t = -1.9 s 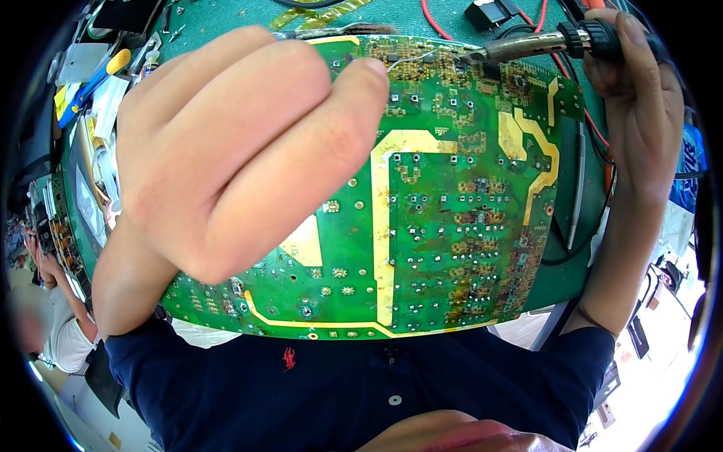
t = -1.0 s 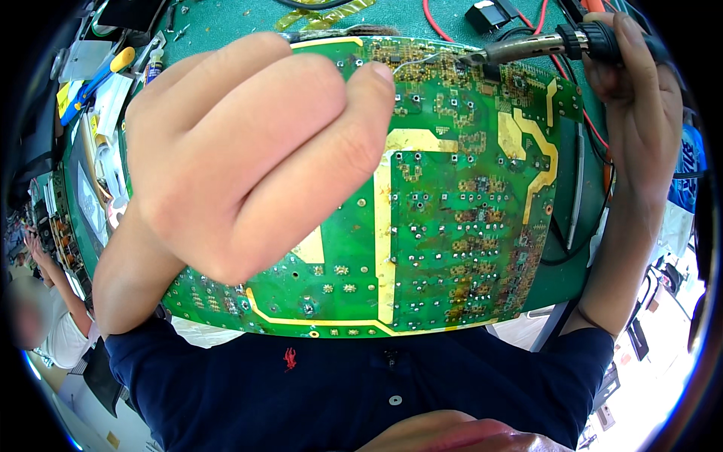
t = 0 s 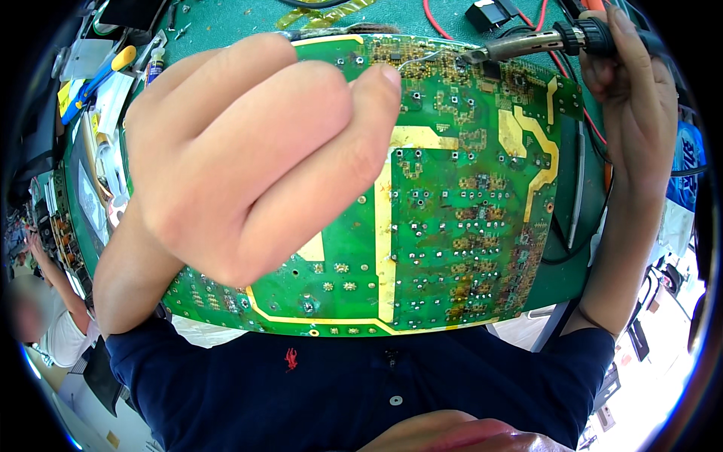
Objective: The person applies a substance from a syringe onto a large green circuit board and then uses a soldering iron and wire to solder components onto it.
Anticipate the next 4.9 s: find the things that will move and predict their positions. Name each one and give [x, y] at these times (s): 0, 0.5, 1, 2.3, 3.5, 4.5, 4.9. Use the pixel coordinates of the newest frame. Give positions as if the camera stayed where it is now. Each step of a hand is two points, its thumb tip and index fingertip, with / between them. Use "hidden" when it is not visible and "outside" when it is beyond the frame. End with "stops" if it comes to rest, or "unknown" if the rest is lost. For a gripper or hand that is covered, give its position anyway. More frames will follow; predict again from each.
soldering iron with black handle: [567, 37] [568, 37] [570, 41] [579, 47] [593, 91] [588, 115] [586, 129]
silver solder wire: [424, 59] [418, 58] [422, 59] [420, 47] [380, 34] [395, 50] [414, 63]
left hand: [295, 126]/[387, 69] [285, 138]/[384, 69] [292, 147]/[396, 72] [303, 78]/[350, 45] [269, 73]/[308, 28] [278, 83]/[318, 39] [294, 92]/[345, 53]

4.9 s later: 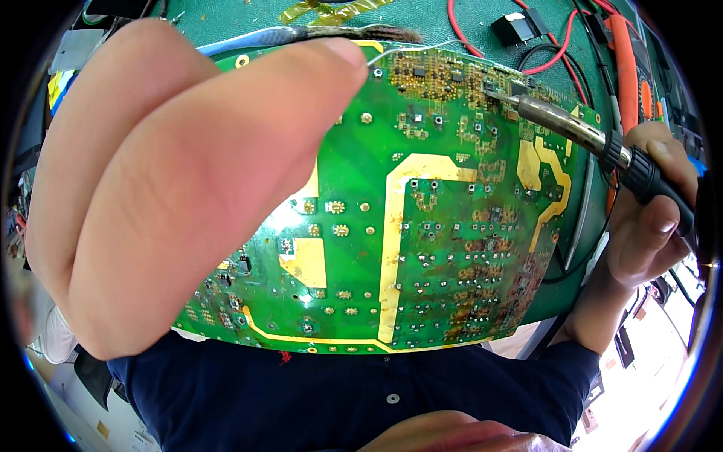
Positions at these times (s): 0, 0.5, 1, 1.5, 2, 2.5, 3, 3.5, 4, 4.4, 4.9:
soldering iron with black handle: [611, 150] [605, 152] [630, 129] [618, 106] [613, 80] [611, 78] [613, 68] [610, 70] [631, 119] [619, 120] [612, 149]
silver solder wire: [420, 49] [413, 49] [418, 40] [418, 39] [410, 38] [405, 40] [444, 29] hidden hidden hidden [386, 6]
left hand: [263, 82]/[321, 30] [268, 80]/[331, 33] [246, 78]/[304, 19] [243, 84]/[299, 22] [245, 75]/[271, 5] [241, 72]/[265, 2] [308, 26]/outside unknown
right hand: [657, 221]/[650, 133] [652, 221]/[646, 127] [686, 167]/[648, 96] [683, 138]/[646, 85] unknown

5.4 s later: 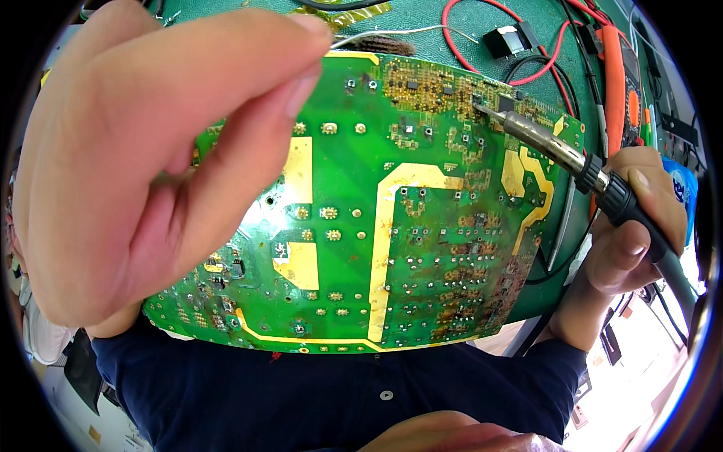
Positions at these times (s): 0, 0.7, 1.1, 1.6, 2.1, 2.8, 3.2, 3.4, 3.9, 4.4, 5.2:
soldering iron with black handle: [590, 173] [594, 170] [594, 163] [595, 164] [585, 186] [577, 185] [579, 180] [592, 148] [592, 78] [587, 67] [588, 71]
silver solder wire: [404, 32] [397, 30] [405, 30] [405, 30] [414, 38] [389, 29] [382, 25] [369, 26] [370, 22] [384, 40] [450, 81]
left hand: [227, 70]/[243, 4] [228, 74]/[241, 5] [231, 73]/outside [230, 68]/outside [232, 77]/[258, 8] [227, 75]/[254, 5] [222, 70]/[251, 3] [220, 77]/[252, 6] [234, 60]/[250, 3] [231, 77]/[244, 13] [309, 85]/[373, 55]
right hand: [630, 242]/[631, 150] [638, 239]/[635, 147] [640, 228]/[634, 139] [647, 236]/[639, 144] [610, 278]/[634, 188] [602, 271]/[630, 182] [610, 268]/[632, 176] [658, 191]/[641, 120] [650, 72]/[613, 51] [638, 55]/[599, 36] unknown

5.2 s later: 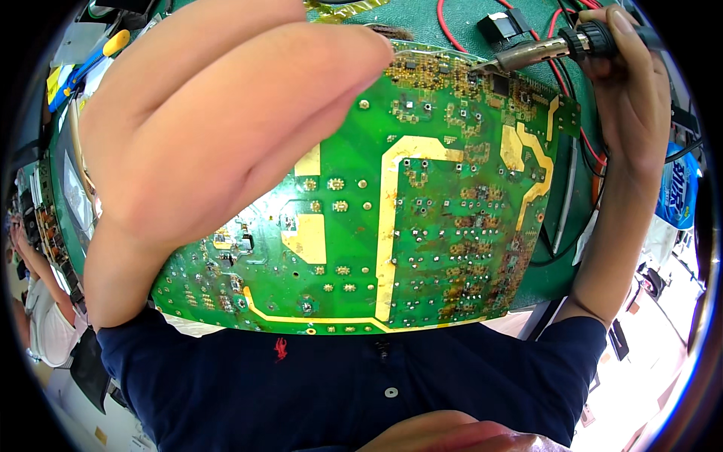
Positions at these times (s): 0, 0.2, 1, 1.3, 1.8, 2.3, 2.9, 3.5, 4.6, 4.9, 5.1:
soldering iron with black handle: [571, 44] [560, 34] [552, 39] [558, 40] [554, 37] [555, 38] [591, 34] [582, 108] [571, 120] [581, 139] [584, 143]
silver solder wire: [434, 52] [402, 40] [371, 40] [369, 38] [365, 35] [368, 35] [350, 23] [366, 23] [367, 27] [411, 34] [428, 42]
left hand: [310, 65]/[364, 32] [287, 61]/[329, 23] [258, 70]/[291, 28] [258, 68]/[290, 22] [255, 65]/[290, 18] [253, 68]/[286, 19] [246, 54]/[268, 11] [239, 58]/[261, 5] [244, 60]/[269, 7] [260, 63]/[300, 5] [274, 66]/[325, 18]

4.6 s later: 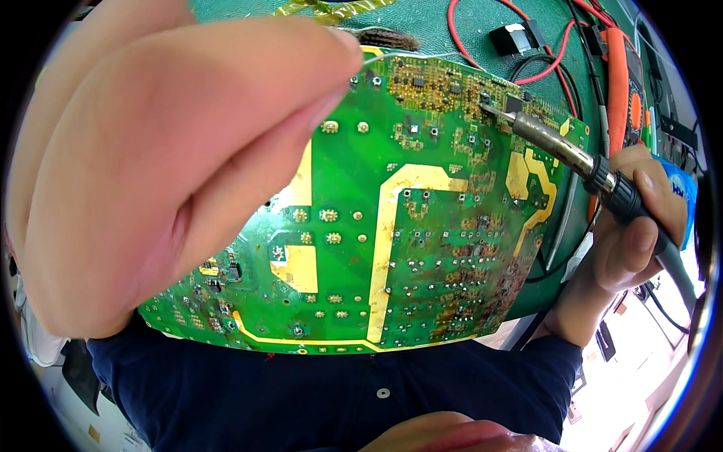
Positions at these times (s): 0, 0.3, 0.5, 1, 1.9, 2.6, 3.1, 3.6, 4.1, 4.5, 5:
soldering iron with black handle: [596, 175] [602, 195] [603, 197] [612, 192] [605, 195] [601, 193] [601, 197] [623, 154] [613, 118] [600, 59] [602, 67]
silver solder wire: [425, 55] [470, 72] [483, 82] [463, 48] [483, 71] [485, 82] [492, 85] [491, 100] [468, 68] [410, 27] [436, 53]
left hand: [264, 68]/[312, 9] [284, 75]/[354, 14] [301, 81]/[383, 37] [255, 67]/[326, 3] [299, 67]/[380, 27] [318, 79]/[399, 38] [322, 80]/[403, 41] [319, 86]/[406, 42] [293, 65]/[367, 8] [240, 53]/outside [268, 61]/outside
right hand: [641, 248]/[642, 163] [637, 275]/[646, 193] [635, 271]/[644, 197] [645, 273]/[655, 191] [637, 270]/[644, 197] [631, 260]/[640, 196] [625, 260]/[643, 196] [673, 180]/[649, 134] [672, 137]/[640, 98] unknown

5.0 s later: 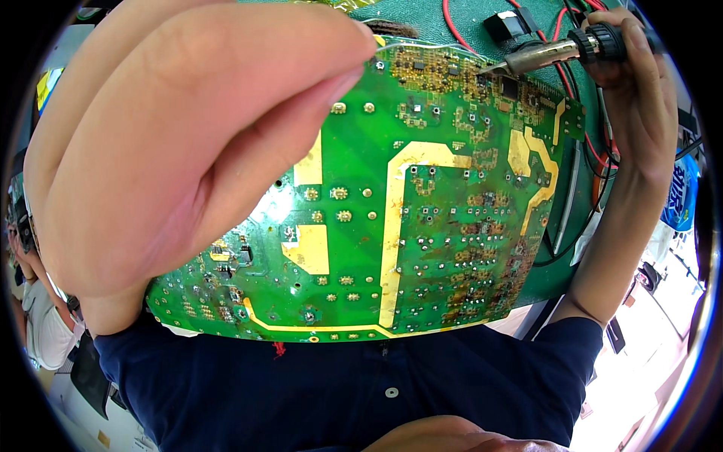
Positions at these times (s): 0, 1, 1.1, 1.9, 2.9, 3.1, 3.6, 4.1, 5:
soldering iron with black handle: [582, 46] [578, 49] [578, 48] [594, 42] [583, 48] [575, 64] [571, 66] [616, 97] [612, 157]
silver solder wire: [430, 46] [427, 44] [427, 42] [429, 30] [442, 24] [451, 41] [466, 73] [470, 49] [458, 61]
left hand: [285, 60]/[342, 5] [281, 55]/[335, 3] [281, 55]/[335, 2] [274, 44]/outside [280, 40]/outside unknown

